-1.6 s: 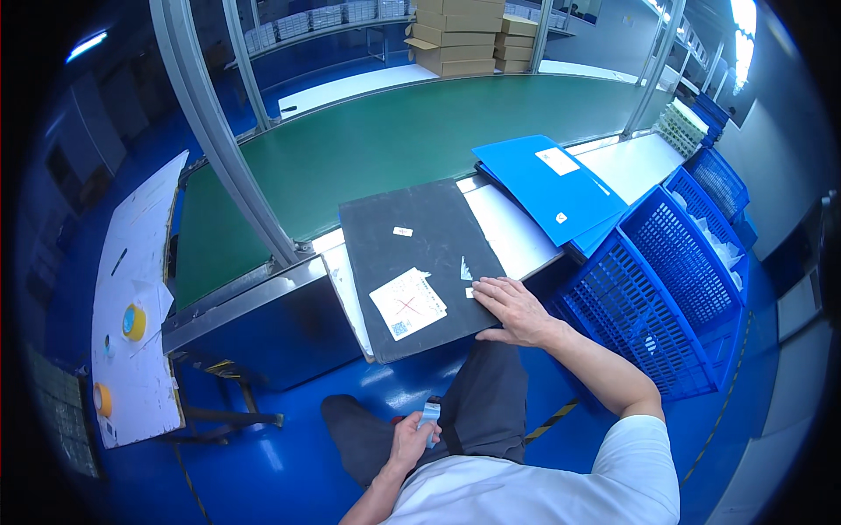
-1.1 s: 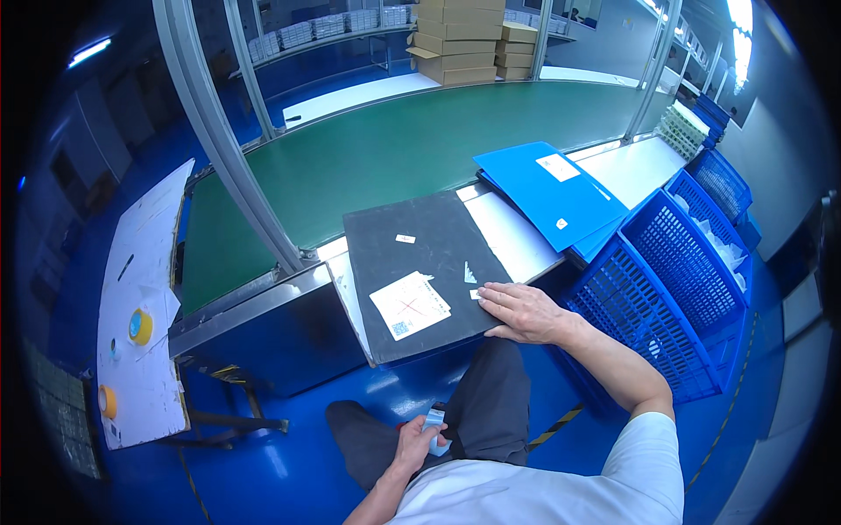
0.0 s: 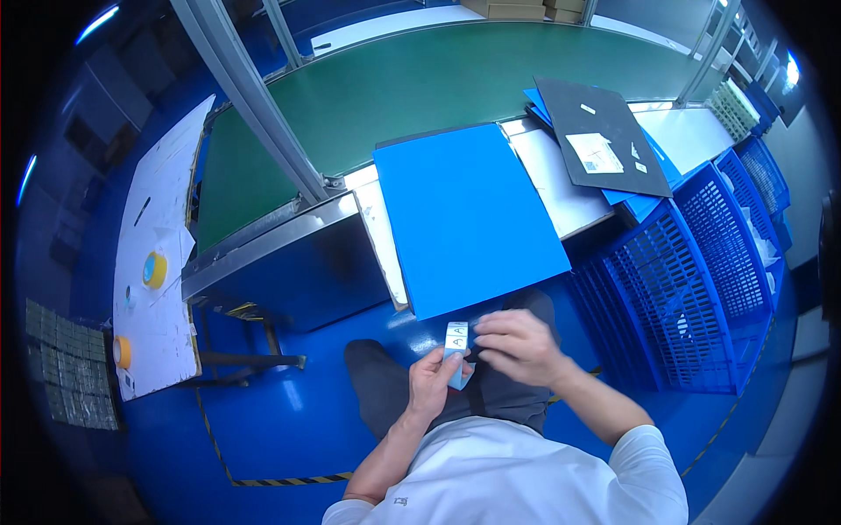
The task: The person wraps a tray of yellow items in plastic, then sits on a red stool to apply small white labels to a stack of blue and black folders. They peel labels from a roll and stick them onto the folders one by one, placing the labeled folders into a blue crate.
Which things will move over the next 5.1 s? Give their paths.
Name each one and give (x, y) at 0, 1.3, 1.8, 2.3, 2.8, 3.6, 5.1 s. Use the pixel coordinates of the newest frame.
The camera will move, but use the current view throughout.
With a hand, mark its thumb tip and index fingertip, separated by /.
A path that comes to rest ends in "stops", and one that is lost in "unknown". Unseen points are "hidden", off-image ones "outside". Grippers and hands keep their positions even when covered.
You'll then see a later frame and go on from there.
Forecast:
light blue label strip: (456, 349) (454, 371) (450, 368) (449, 353) (451, 360) stops
plain blue folder: (470, 217) (470, 217) (474, 155) (604, 139) stops
blue folder with two large white stickers: hidden hidden (455, 226) (455, 226) (455, 226) (455, 226) (475, 215)
small white label: (457, 329) (435, 273) (505, 181) (593, 162) stops
small white label: hidden hidden hidden (446, 334) (453, 350) (436, 286) (453, 259)
left hand: (456, 357)/(463, 352) (457, 372)/(463, 364) (449, 369)/(456, 362) (453, 361)/(458, 351) (454, 368)/(461, 351) stops
right hand: (494, 347)/(490, 334) (449, 310)/(442, 269) (551, 218)/(531, 199) (566, 253)/(562, 235) (457, 357)/(452, 344) (442, 286)/(435, 264) (480, 286)/(463, 262)

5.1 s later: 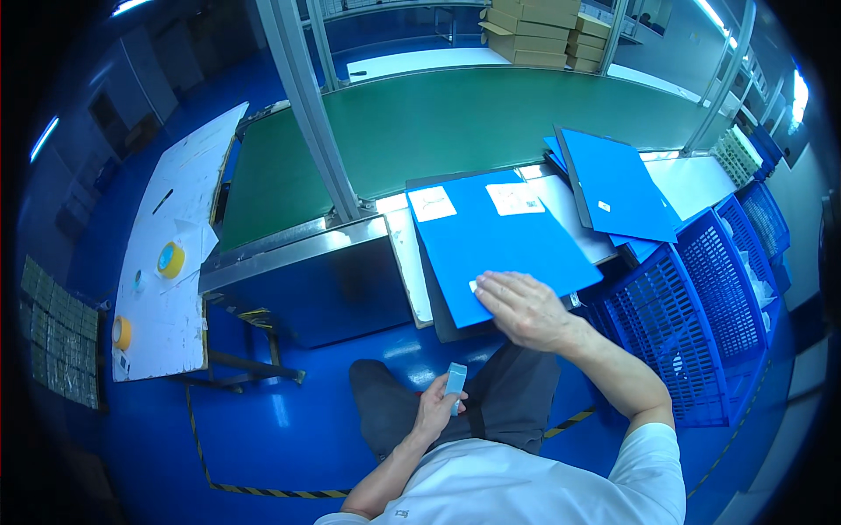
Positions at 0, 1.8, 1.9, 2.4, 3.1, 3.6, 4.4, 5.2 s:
blue folder with two large white stickers: (499, 245) (620, 189) stops
small white label: (474, 285) (615, 215) stops
small white label: hidden (463, 371) (463, 372) (463, 380) (464, 376) (458, 376) (456, 350) (460, 312)
left hand: (457, 394)/(456, 376) (464, 388)/(469, 376) (464, 388)/(470, 377) (465, 393)/(470, 385) (467, 389)/(472, 379) (466, 389)/(473, 380) (458, 391)/(463, 383) (460, 394)/(464, 386)
right hand: (496, 311)/(483, 287) (473, 385)/(469, 369) (472, 386)/(469, 370) (471, 389)/(469, 376) (469, 385)/(467, 374) (470, 379)/(465, 371) (463, 349)/(459, 310) (470, 333)/(467, 309)

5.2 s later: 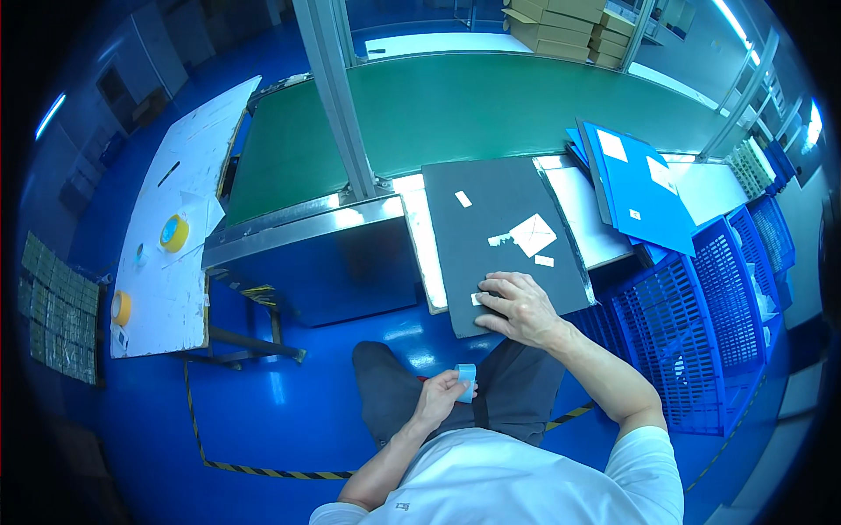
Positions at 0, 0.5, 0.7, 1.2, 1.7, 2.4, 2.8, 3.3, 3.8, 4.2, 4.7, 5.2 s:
light blue label strip: (467, 381) (464, 382) (469, 379) (471, 379) (463, 380) (459, 359) (451, 351) (466, 357) (462, 355) (487, 370) (494, 360) (492, 365)
black folder with torn white stickers: (503, 243) (514, 240) (521, 215) (579, 149) (673, 148) (649, 196) stops
black folder with white square sticker: hidden hidden hidden hidden hidden hidden hidden hidden hidden hidden (717, 352) (691, 369)
small white label: (476, 299) (483, 290) (521, 251) (618, 202) (676, 170) (630, 219) stops
left hand: (467, 382)/(471, 375) (467, 382)/(471, 375) (470, 382)/(475, 374) (472, 379)/(477, 374) (463, 381)/(467, 374) (457, 366)/(459, 348) (451, 367)/(449, 342) (463, 387)/(470, 370) (452, 373)/(456, 374) (486, 371)/(486, 375) (494, 363)/(495, 366) (494, 367)/(493, 372)
right hand: (484, 321)/(482, 297) (505, 322)/(494, 289) (549, 275)/(538, 252) (667, 199)/(663, 187) (671, 202)/(678, 184) (630, 241)/(629, 231) (573, 301)/(567, 295) (470, 341)/(455, 342) (469, 337)/(459, 343) (604, 344)/(597, 340) (727, 322)/(723, 322) (674, 361)/(670, 356)

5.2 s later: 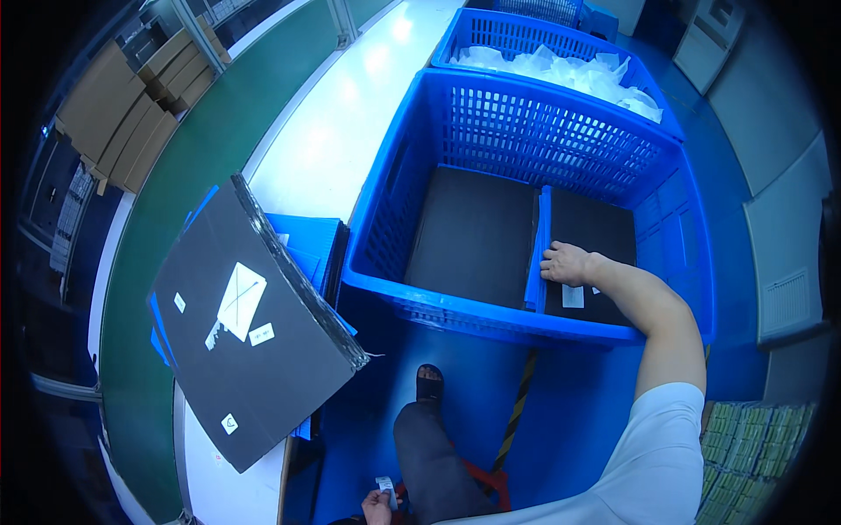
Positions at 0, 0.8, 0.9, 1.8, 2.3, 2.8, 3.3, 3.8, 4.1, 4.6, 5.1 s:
light blue label strip: (386, 491) (384, 481) (380, 482) outside outside outside outside outside outside outside outside
black folder with white square sticker: (590, 255) (600, 247) (609, 242) (190, 504) (229, 511) stops
plain blue folder: hidden hidden hidden (132, 414) (187, 489) outside stops
left hand: (389, 492)/(394, 493) (388, 483)/(393, 484) (385, 483)/(390, 484) outside outside outside outside outside outside outside outside
right hand: (558, 278)/(547, 277) (574, 266)/(570, 264) (589, 262)/(588, 260) (149, 479)/(149, 436) (206, 506)/(191, 492) outside outside outside outside outside outside

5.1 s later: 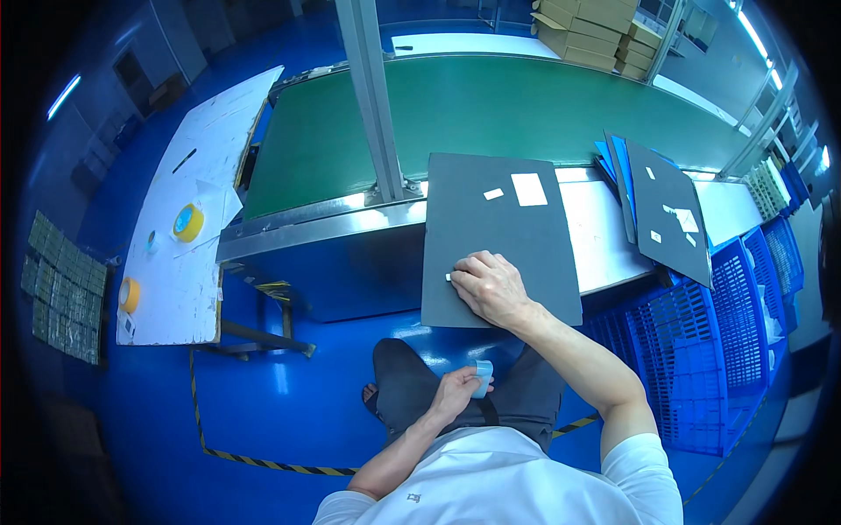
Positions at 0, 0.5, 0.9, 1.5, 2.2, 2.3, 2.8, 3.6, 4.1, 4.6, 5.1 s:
light blue label strip: (482, 377) (483, 378) (481, 376) (502, 362) (507, 370) (509, 367) (486, 375) (490, 378) (493, 378) (493, 375) (485, 380)
black folder with white square sticker: (499, 239) (501, 251) (547, 156) (658, 207) stops
plain blue folder: (504, 251) (504, 251) (504, 251) (504, 251) (504, 251) (504, 251) (504, 251) (515, 263) (514, 261) (526, 251) (589, 176)
small white label: (451, 277) (458, 295) (585, 181) (638, 219) (638, 219) (638, 219) (638, 219) (638, 219) (638, 219) (638, 219) hidden
small white label: hidden hidden hidden (505, 345) (507, 360) (513, 348) (462, 294) (470, 310) (475, 309) (490, 292) (593, 219)
left hand: (480, 379)/(488, 372) (481, 379)/(489, 372) (481, 377)/(488, 371) (502, 370)/(507, 356) (501, 379)/(507, 360) (498, 381)/(503, 361) (483, 384)/(485, 364) (487, 383)/(491, 366) stops
right hand: (458, 285)/(458, 278) (474, 349)/(466, 296) (622, 239)/(612, 208) (596, 312)/(602, 295) (518, 361)/(516, 354) (519, 352)/(517, 347) (466, 309)/(466, 292) (492, 349)/(467, 313) (501, 348)/(488, 312) (511, 333)/(504, 304) (623, 257)/(615, 237)

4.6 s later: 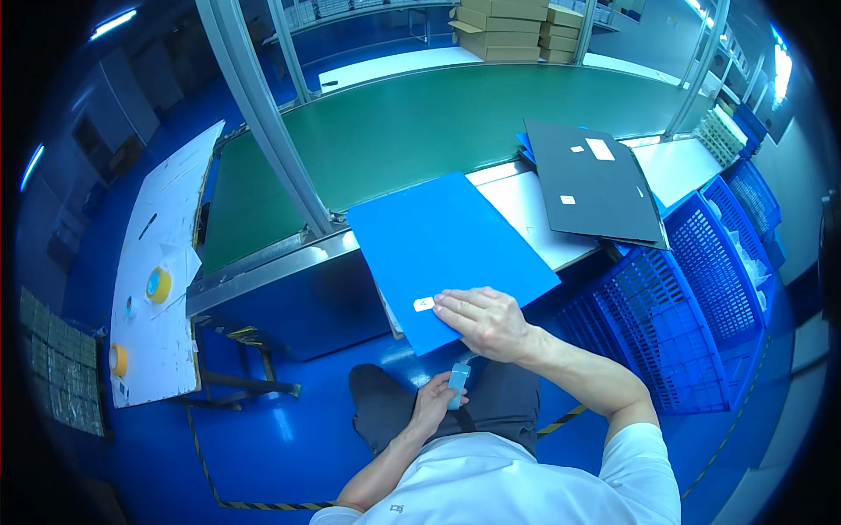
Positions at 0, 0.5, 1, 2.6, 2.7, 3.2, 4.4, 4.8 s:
plain blue folder: (448, 257) (480, 172) (571, 176) (571, 176) (571, 176) (571, 176) (571, 176) hidden
plain blue folder: hidden (439, 262) (439, 262) (439, 262) (439, 262) (439, 262) (613, 107) (583, 177)
small white label: (423, 303) (493, 212) (564, 195) (564, 195) (564, 195) (564, 195) (564, 195) hidden
small white label: hidden hidden hidden (468, 370) (465, 353) (448, 310) (616, 148) (575, 201)
right hand: (453, 339)/(436, 312) (536, 243)/(516, 225) (547, 288)/(547, 268) (476, 371)/(472, 366) (473, 358)/(468, 352) (459, 316)/(457, 309) (616, 190)/(618, 169) (557, 255)/(558, 243)

